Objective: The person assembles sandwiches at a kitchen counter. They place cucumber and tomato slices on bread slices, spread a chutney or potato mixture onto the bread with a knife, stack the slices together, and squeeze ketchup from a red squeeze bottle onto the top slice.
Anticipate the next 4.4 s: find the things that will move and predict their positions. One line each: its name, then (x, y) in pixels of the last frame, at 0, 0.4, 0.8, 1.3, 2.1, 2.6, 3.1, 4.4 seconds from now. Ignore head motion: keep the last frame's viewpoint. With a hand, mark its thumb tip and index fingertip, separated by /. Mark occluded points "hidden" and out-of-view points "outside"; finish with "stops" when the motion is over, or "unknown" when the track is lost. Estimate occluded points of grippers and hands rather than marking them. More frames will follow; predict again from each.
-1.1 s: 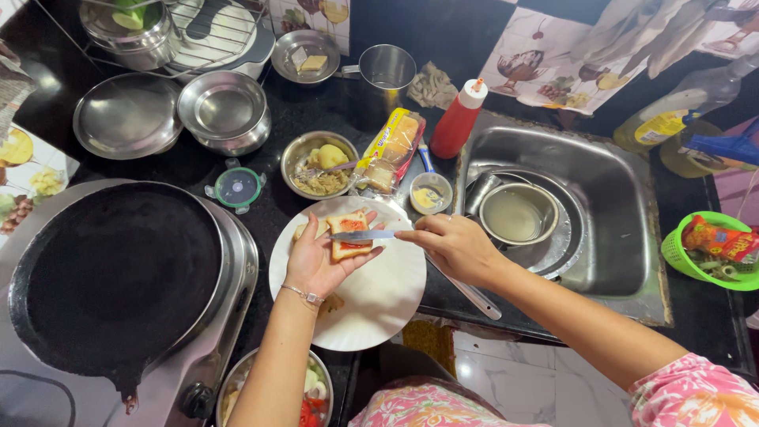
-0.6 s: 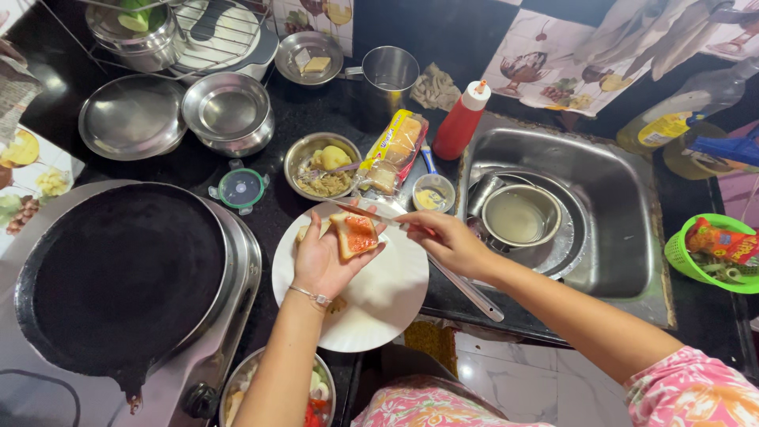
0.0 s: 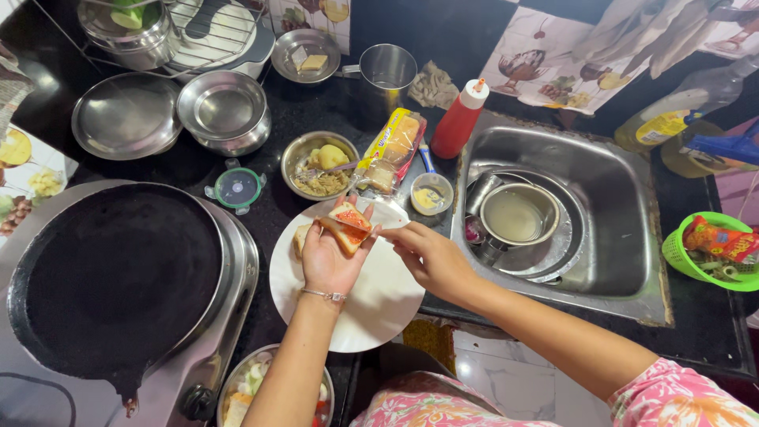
bread slice with ketchup: (347, 227) (342, 225) (332, 223) (348, 253) (345, 257) (356, 270) (353, 246) (321, 263)
red-handled knife: (375, 234) (376, 238) (381, 251) (390, 240) (406, 238) (408, 274) (400, 270) (387, 267)
left hand: (317, 218)/(343, 194) (312, 220)/(337, 196) (302, 218)/(327, 197) (316, 231)/(349, 213) (313, 243)/(349, 229) (326, 252)/(365, 238) (321, 234)/(356, 217) (285, 254)/(320, 231)
right hand: (398, 253)/(382, 234) (404, 261)/(383, 240) (410, 269)/(386, 250) (414, 260)/(396, 241) (429, 256)/(410, 239) (434, 295)/(418, 276) (429, 290)/(410, 271) (413, 284)/(395, 268)

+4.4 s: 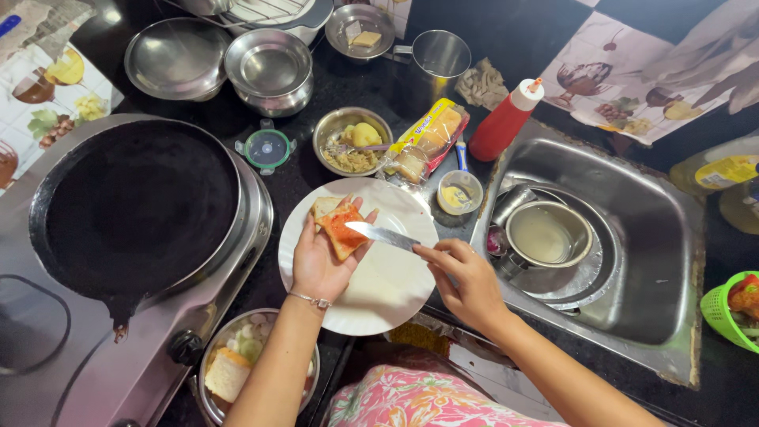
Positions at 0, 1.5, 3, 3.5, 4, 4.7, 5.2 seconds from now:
bread slice with ketchup: (343, 229) (328, 215) (342, 218) (353, 208) (385, 218) (400, 221) (433, 224)
red-handled knife: (409, 243) (425, 250) (413, 246) (416, 254) stops
red ketchup squeeze bottle: (504, 122) (504, 122) (504, 122) (502, 121) (457, 159) (462, 170) (506, 182)
left hand: (309, 212)/(348, 197) (292, 204)/(326, 184) (307, 202)/(342, 189) (322, 187)/(357, 180) (356, 195)/(392, 190) (374, 195)/(409, 196) (414, 194)/(447, 200)
right hand: (431, 267)/(416, 246) (443, 262)/(427, 249) (425, 258)/(424, 240) (480, 130)/(502, 114) (462, 172)/(448, 147) (467, 181)/(451, 161) (512, 192)/(497, 172)

